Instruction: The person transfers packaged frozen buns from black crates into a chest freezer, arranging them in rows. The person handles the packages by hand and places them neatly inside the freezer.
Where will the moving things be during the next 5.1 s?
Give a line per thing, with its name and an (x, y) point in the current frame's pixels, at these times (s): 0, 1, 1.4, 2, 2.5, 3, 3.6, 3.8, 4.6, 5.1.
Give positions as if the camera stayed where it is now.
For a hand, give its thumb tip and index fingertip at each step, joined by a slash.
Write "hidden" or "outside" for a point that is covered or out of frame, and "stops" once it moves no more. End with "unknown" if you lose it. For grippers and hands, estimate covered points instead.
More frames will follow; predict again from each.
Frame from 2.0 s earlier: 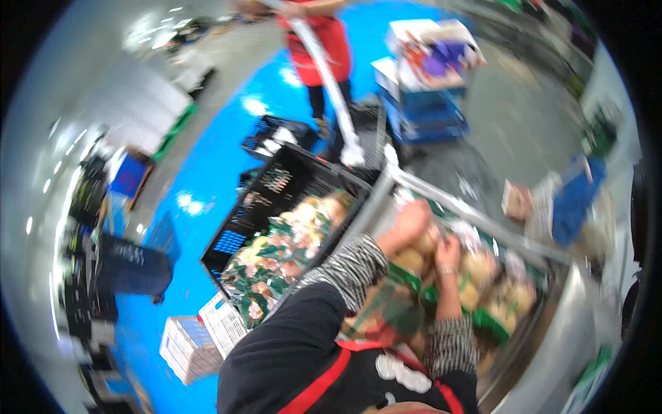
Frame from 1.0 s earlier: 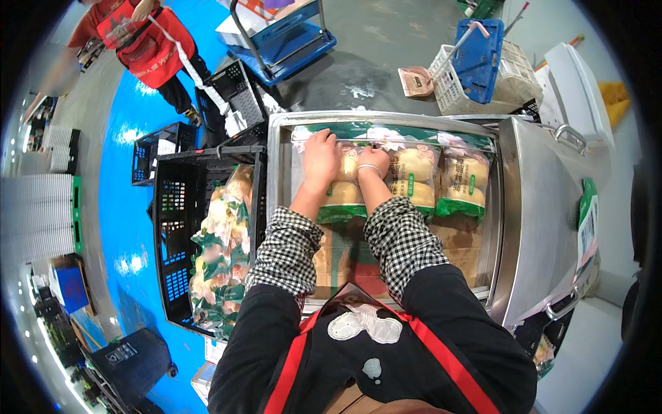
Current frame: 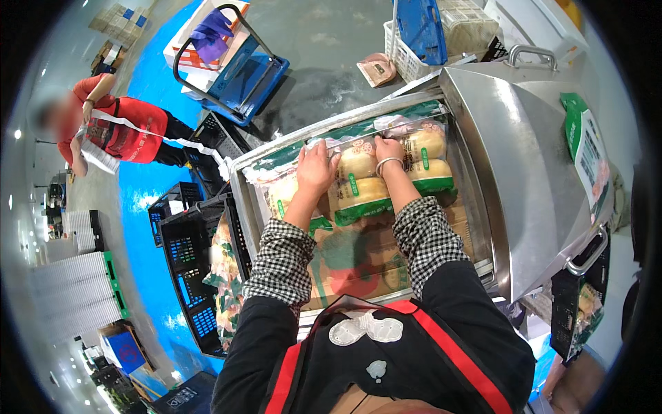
left hand: (338, 156)/(323, 141) (321, 162)/(323, 165) (321, 157)/(322, 161) (318, 151)/(314, 152) (325, 154)/(321, 147) (375, 155)/(367, 143) (425, 189)/(403, 172) (425, 190)/(403, 172) (400, 152)/(388, 125) (397, 151)/(386, 125)
right hand: (377, 138)/(376, 147) (382, 138)/(384, 145) (380, 137)/(381, 144) (380, 139)/(384, 143) (376, 135)/(373, 129) (437, 145)/(448, 134) (436, 165)/(440, 161) (438, 164)/(441, 161) (440, 124)/(439, 128) (443, 121)/(442, 124)

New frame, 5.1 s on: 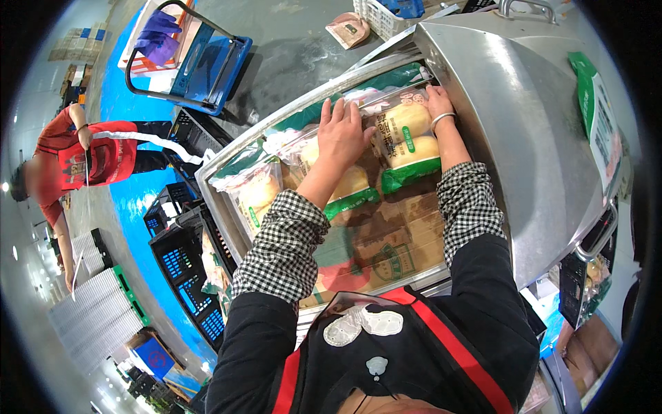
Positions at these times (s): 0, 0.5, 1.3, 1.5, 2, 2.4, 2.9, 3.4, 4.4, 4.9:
green and clear food package: hidden hidden hidden hidden (232, 266) (224, 263) (282, 322) (381, 248) (380, 259) (400, 245)
left hand: (372, 129)/(355, 101) (374, 133)/(352, 103) (247, 276)/(223, 277) (249, 304)/(240, 307) (211, 271)/(226, 272) (189, 264)/(201, 269) (231, 346)/(263, 350) (364, 294)/(379, 303) (351, 281)/(351, 282) (372, 261)/(379, 261)
right hand: (425, 83)/(425, 85) (424, 82)/(423, 84) (420, 194)/(418, 182) (360, 220)/(354, 209) (341, 286)/(339, 279) (342, 286)/(339, 278) (318, 280)/(303, 300) (394, 235)/(377, 237) (406, 261)/(403, 268) (430, 242)/(428, 249)

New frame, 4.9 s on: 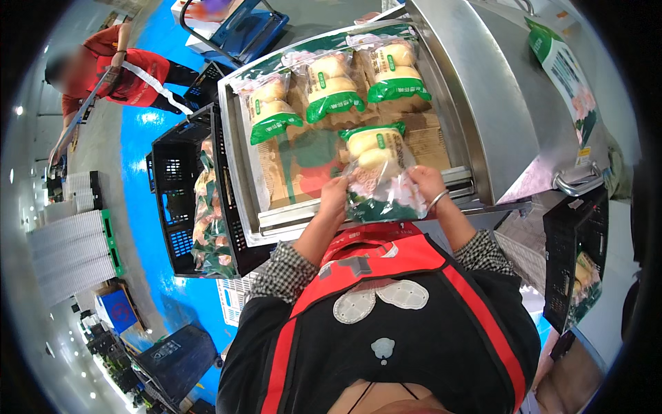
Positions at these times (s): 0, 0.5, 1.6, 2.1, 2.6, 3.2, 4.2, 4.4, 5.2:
green and clear food package: (380, 171) (404, 139) (404, 145) (408, 146) (417, 144) stops
green and clear food package: hidden hidden hidden hidden hidden hidden (213, 145) (196, 160) (342, 170)
left hand: (350, 175)/(358, 177) (385, 161)/(378, 168) (386, 138)/(373, 138) (394, 130)/(386, 130) (395, 205)/(400, 197) (329, 182)/(326, 172) (192, 138)/(198, 136) (172, 157)/(180, 147) (321, 156)/(334, 162)
right hand: (409, 169)/(407, 178) (435, 145)/(439, 151) (441, 155)/(444, 158) (450, 157)/(451, 153) (448, 193)/(453, 172) (436, 213)/(444, 189) (339, 235)/(344, 221) (299, 211)/(300, 208) (345, 165)/(344, 163)

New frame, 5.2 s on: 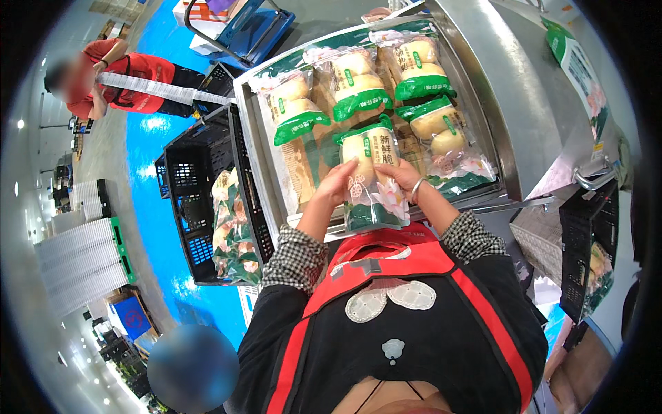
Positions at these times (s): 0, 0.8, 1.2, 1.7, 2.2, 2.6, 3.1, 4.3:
green and clear food package: (371, 169) (373, 163) (373, 160) (376, 157) stops
left hand: (352, 155)/(364, 160) (342, 167)/(350, 171) (348, 182)/(343, 187) (355, 181)/(346, 185) (363, 207)/(359, 201) (363, 213)/(359, 208) (251, 201)/(241, 199) (275, 215)/(283, 214)
right hand: (376, 164)/(374, 162) (405, 165)/(400, 173) (409, 169)/(416, 170) (409, 165)/(417, 164) (408, 185)/(407, 178) (422, 193)/(404, 173) (417, 201)/(416, 191) (320, 163)/(302, 173)

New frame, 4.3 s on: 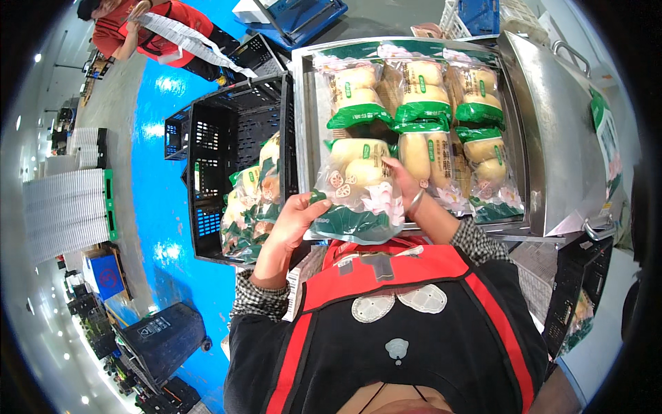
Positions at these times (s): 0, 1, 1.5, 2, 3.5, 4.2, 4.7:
green and clear food package: (358, 186) (368, 167) (368, 173) (367, 174) (370, 169) stops
left hand: (330, 201)/(336, 202) (339, 162)/(349, 162) (347, 190)/(335, 194) (336, 222)/(334, 219) (338, 231)/(341, 225) (335, 218)/(340, 212) (339, 201)/(344, 190)
right hand: (380, 159)/(357, 164) (397, 176)/(394, 181) (397, 189)/(401, 174) (408, 214)/(405, 211) (450, 215)/(457, 210) (502, 197)/(506, 200) (504, 209)/(499, 214)

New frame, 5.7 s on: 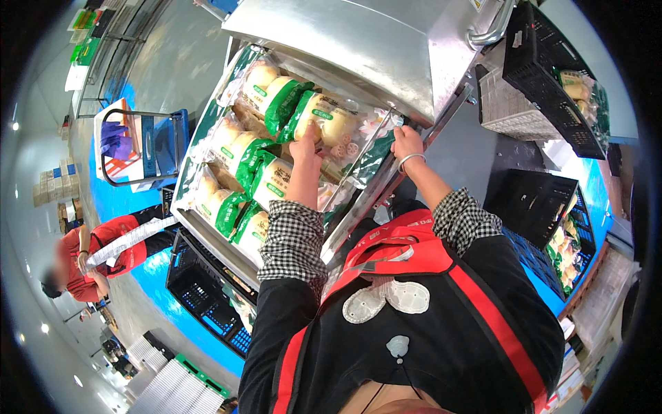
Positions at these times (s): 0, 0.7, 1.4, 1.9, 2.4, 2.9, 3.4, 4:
green and clear food package: (254, 232) (254, 232) (254, 232) (254, 232) (254, 232) (254, 232) (254, 232) (272, 236)
left hand: (312, 120)/(308, 127) (373, 194)/(366, 173) (371, 190)/(363, 179) (336, 151)/(317, 146) (331, 158)/(318, 144) (370, 197)/(359, 178) (347, 209)/(331, 197) (276, 282)/(274, 280)
right hand: (395, 127)/(395, 139) (396, 113)/(401, 122) (396, 127)/(400, 133) (385, 143)/(391, 147) (383, 142)/(389, 146) (389, 136)/(397, 112) (385, 143)/(385, 119) (297, 203)/(293, 196)

